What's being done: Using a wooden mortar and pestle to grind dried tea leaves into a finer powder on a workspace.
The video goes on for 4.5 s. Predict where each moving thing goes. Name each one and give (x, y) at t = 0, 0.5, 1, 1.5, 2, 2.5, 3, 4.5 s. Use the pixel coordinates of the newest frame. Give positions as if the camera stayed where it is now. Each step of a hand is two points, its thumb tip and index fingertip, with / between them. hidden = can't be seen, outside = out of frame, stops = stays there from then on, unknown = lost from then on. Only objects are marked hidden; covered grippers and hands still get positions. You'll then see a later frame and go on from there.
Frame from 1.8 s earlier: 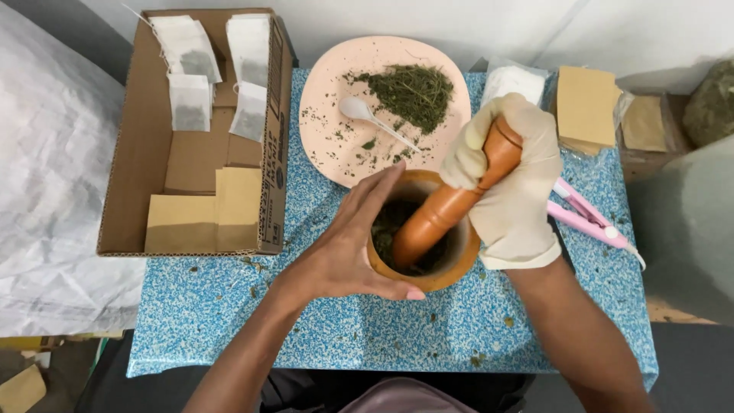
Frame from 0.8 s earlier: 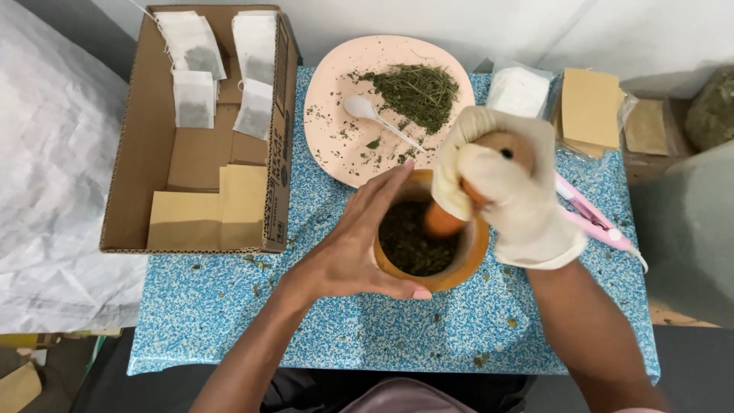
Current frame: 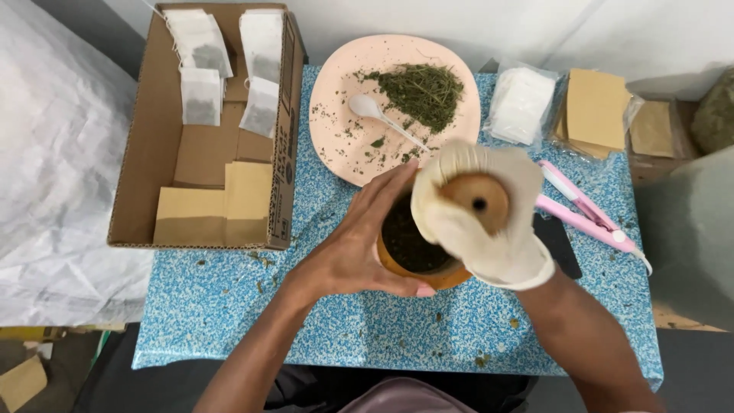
wooden pestle: (461, 216) (463, 227) (478, 201) (510, 228) (515, 212) (527, 226) (502, 228) (472, 226)
right hand: (427, 194)/(422, 211) (423, 225)/(429, 247) (503, 154)/(476, 179) (485, 203)/(467, 220) (502, 190)/(489, 209) (547, 197)/(514, 216) (471, 202)/(466, 227) (475, 187)/(465, 208)

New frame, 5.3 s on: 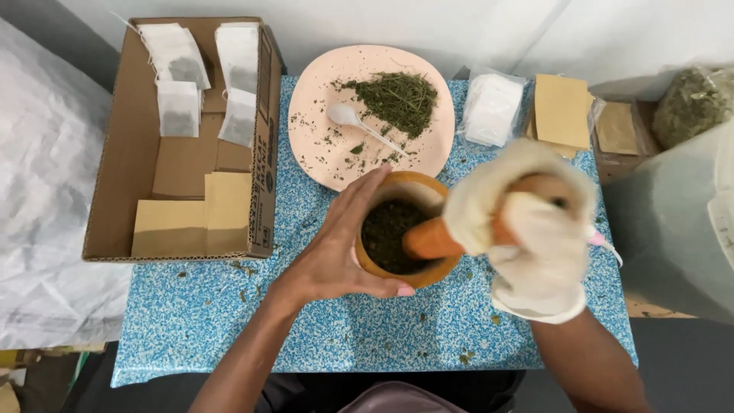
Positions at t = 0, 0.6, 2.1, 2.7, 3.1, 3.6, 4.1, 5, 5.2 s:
wooden pestle: (487, 224) (493, 218) (462, 199) (471, 204) (441, 207) (443, 227) (454, 236) (442, 229) (467, 232)
left hand: (407, 294)/(384, 167) (407, 295)/(384, 169) (406, 293)/(382, 168) (406, 293)/(384, 168) (407, 294)/(383, 169) (412, 297)/(381, 172) (394, 306)/(393, 167) (409, 300)/(379, 194) (395, 299)/(379, 194)
right hand: (480, 200)/(471, 218) (509, 211)/(504, 223) (448, 174)/(442, 182) (459, 173)/(443, 189) (456, 170)/(436, 186) (462, 187)/(443, 205) (435, 220)/(427, 228) (425, 204)/(423, 212) (463, 205)/(454, 216)

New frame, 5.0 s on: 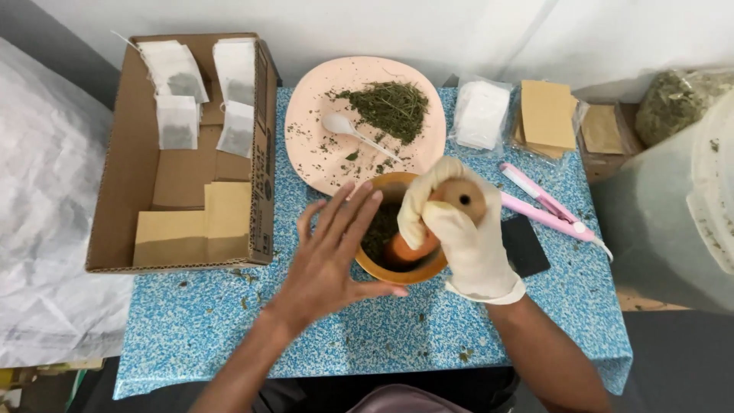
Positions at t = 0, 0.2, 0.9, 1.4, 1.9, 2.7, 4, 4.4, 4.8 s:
wooden pestle: (434, 223) (457, 224) (458, 219) (485, 211) (470, 221) (439, 220) (471, 212) (435, 224) (439, 221)
left hand: (406, 297)/(375, 194) (393, 296)/(374, 194) (415, 291)/(365, 200) (403, 292)/(363, 191) (405, 294)/(361, 183) (396, 304)/(362, 185) (402, 292)/(359, 188) (398, 293)/(370, 179) (398, 295)/(366, 179)
right hand: (417, 199)/(416, 207) (452, 198)/(444, 210) (429, 210)/(426, 205) (527, 176)/(478, 195) (492, 190)/(467, 206) (448, 179)/(440, 192) (499, 178)/(474, 190) (434, 190)/(428, 203) (440, 188)/(434, 196)

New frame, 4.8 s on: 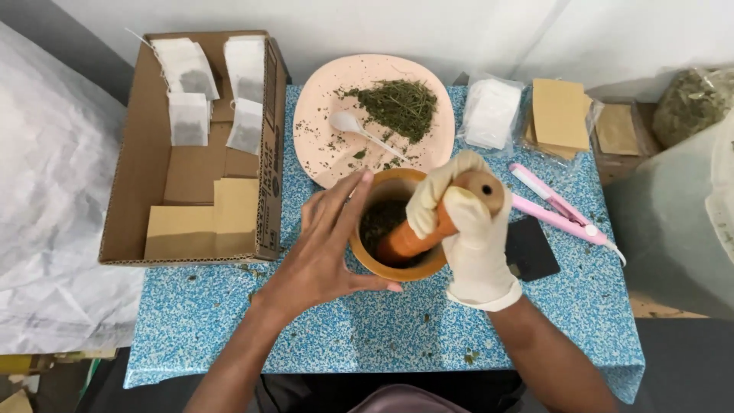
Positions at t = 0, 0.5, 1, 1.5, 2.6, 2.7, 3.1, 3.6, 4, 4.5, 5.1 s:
wooden pestle: (440, 220) (437, 217) (441, 214) (433, 216) (434, 213) (438, 218) (437, 211) (436, 213) (478, 217) (477, 209) (450, 213)
left hand: (400, 294)/(369, 177) (398, 298)/(372, 175) (406, 296)/(375, 180) (404, 296)/(366, 185) (401, 296)/(368, 180) (399, 294)/(367, 177) (404, 297)/(365, 180) (412, 294)/(368, 183) (417, 292)/(369, 188) (413, 290)/(365, 177) (409, 294)/(366, 185)
right hand: (441, 187)/(435, 195) (429, 187)/(429, 196) (441, 181)/(434, 189) (418, 191)/(423, 194) (432, 178)/(433, 187) (444, 183)/(440, 187) (439, 175)/(434, 189) (435, 190)/(434, 190) (487, 197)/(475, 202) (500, 182)/(481, 186) (466, 183)/(459, 188)

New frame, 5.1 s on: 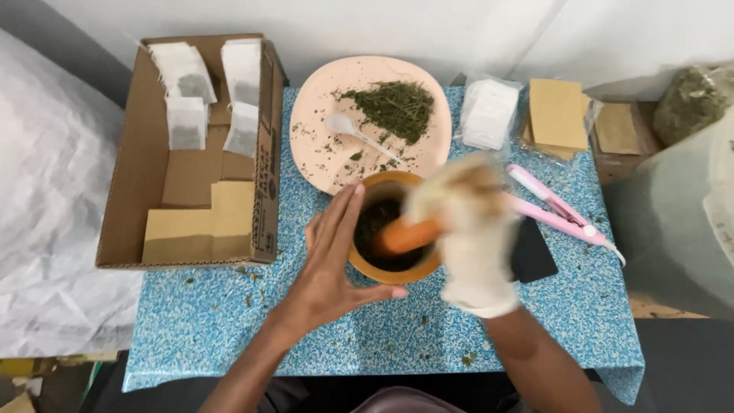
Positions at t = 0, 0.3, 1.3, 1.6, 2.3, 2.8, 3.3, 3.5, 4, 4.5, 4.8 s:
wooden pestle: (442, 218) (452, 218) (437, 228) (435, 223) (426, 220) (433, 227) (424, 211) (453, 215) (440, 219) (443, 216) (440, 196)
left hand: (404, 298)/(360, 189) (391, 295)/(355, 178) (400, 299)/(371, 183) (414, 303)/(367, 188) (400, 306)/(367, 178) (399, 297)/(370, 172) (404, 300)/(379, 176) (414, 295)/(365, 178) (411, 295)/(368, 186) (408, 298)/(365, 183) (403, 301)/(373, 173)
right hand: (456, 188)/(450, 192) (456, 185)/(454, 186) (420, 209)/(430, 203) (436, 197)/(434, 208) (410, 200)/(421, 193) (415, 209)/(429, 201) (400, 188)/(418, 183) (447, 193)/(452, 184) (415, 195)/(430, 187) (430, 184)/(445, 180) (418, 177)/(438, 169)

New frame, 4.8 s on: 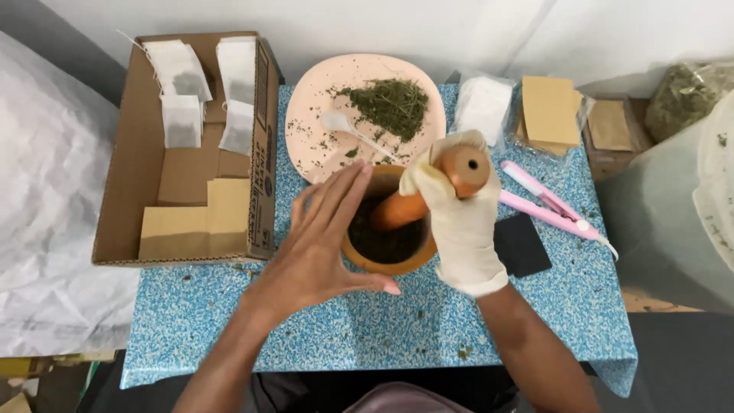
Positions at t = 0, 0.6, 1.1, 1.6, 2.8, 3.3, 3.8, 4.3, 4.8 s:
wooden pestle: (434, 192) (403, 206) (420, 198) (408, 202) (398, 175) (397, 173) (416, 186) (413, 172) (412, 172)
left hand: (399, 297)/(367, 170) (391, 290)/(371, 171) (394, 287)/(360, 169) (396, 294)/(358, 170) (392, 290)/(349, 169) (391, 290)/(343, 162) (392, 292)/(350, 165) stops
right hand: (411, 173)/(431, 164) (373, 197)/(398, 171) (392, 182)/(415, 171) (381, 192)/(400, 177) (363, 144)/(379, 152) (396, 112)/(405, 132) (395, 158)/(406, 157) (412, 143)/(418, 143) (420, 133)/(404, 142)

